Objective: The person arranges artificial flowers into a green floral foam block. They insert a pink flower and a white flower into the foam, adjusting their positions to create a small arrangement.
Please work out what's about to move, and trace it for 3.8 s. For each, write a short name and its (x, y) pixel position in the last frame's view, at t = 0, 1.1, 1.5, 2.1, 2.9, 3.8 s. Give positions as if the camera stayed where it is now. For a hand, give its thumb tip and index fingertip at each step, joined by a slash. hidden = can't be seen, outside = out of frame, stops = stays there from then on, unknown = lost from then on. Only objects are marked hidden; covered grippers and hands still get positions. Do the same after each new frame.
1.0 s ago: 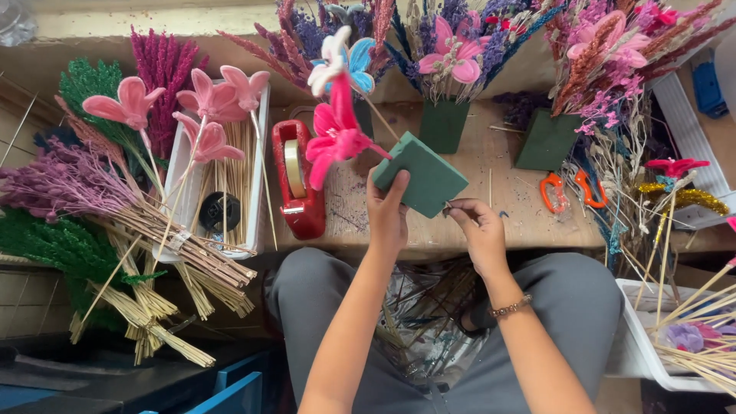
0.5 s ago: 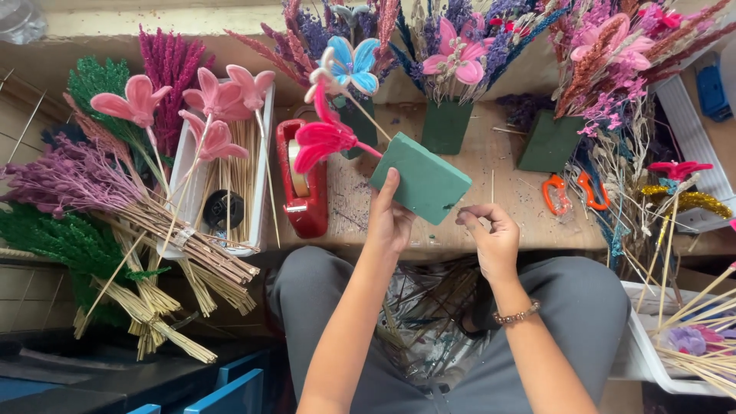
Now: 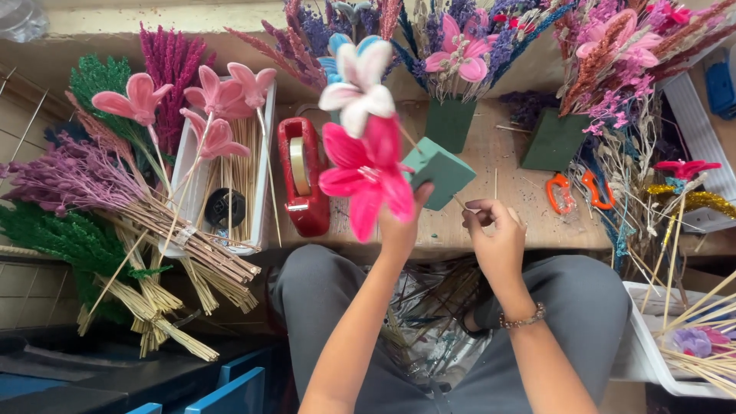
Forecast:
green floral foam block: (438, 173) (425, 173) (415, 176) (425, 173) (416, 174) (416, 178)
hot pink pipe-cleaner flower: (367, 173) (348, 149) (315, 137) (369, 153) (312, 154) (310, 163)
white pipe-cleaner flower on a stick: (359, 86) (343, 68) (314, 78) (365, 70) (294, 89) (298, 109)
left hand: (433, 189)/(414, 175) (415, 178)/(400, 171) (389, 166)/(384, 162) (414, 176)/(393, 163) (392, 172)/(385, 168) (388, 173)/(383, 171)
right hand: (465, 211)/(466, 210) (452, 208)/(451, 208) (457, 207)/(457, 204) (457, 216)/(458, 218) (462, 214)/(462, 221) (465, 207)/(466, 207)

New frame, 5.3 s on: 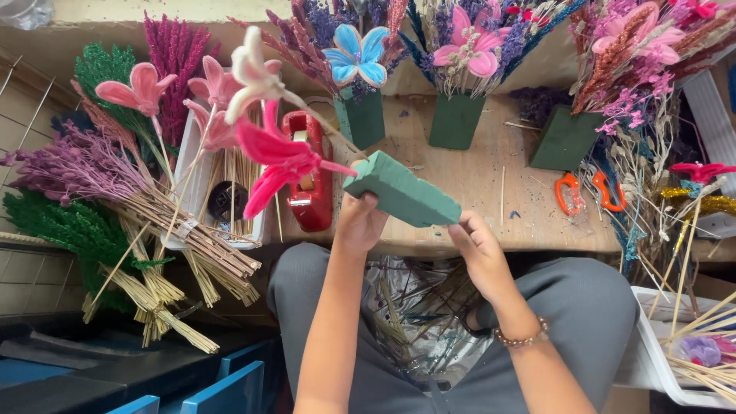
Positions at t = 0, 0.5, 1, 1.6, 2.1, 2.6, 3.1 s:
green floral foam block: (403, 191) (400, 178) (408, 173) (438, 186) (436, 207) (449, 211) (455, 203)
hot pink pipe-cleaner flower: (279, 158) (279, 151) (304, 143) (384, 146) (490, 193) (478, 178) (506, 156)
white pipe-cleaner flower on a stick: (253, 76) (256, 74) (289, 64) (402, 63) (539, 139) (555, 140) (582, 128)
left hand: (370, 192)/(377, 172) (370, 176)/(373, 163) (386, 173)/(376, 163) (429, 189)/(412, 169) (451, 218)/(447, 195) (375, 319)/(348, 277) outside
right hand: (452, 229)/(450, 231) (462, 215)/(456, 225) (466, 211)/(466, 194) (457, 216)/(453, 200) (470, 209)/(484, 181) (471, 202)/(484, 181) (481, 199)/(497, 178)

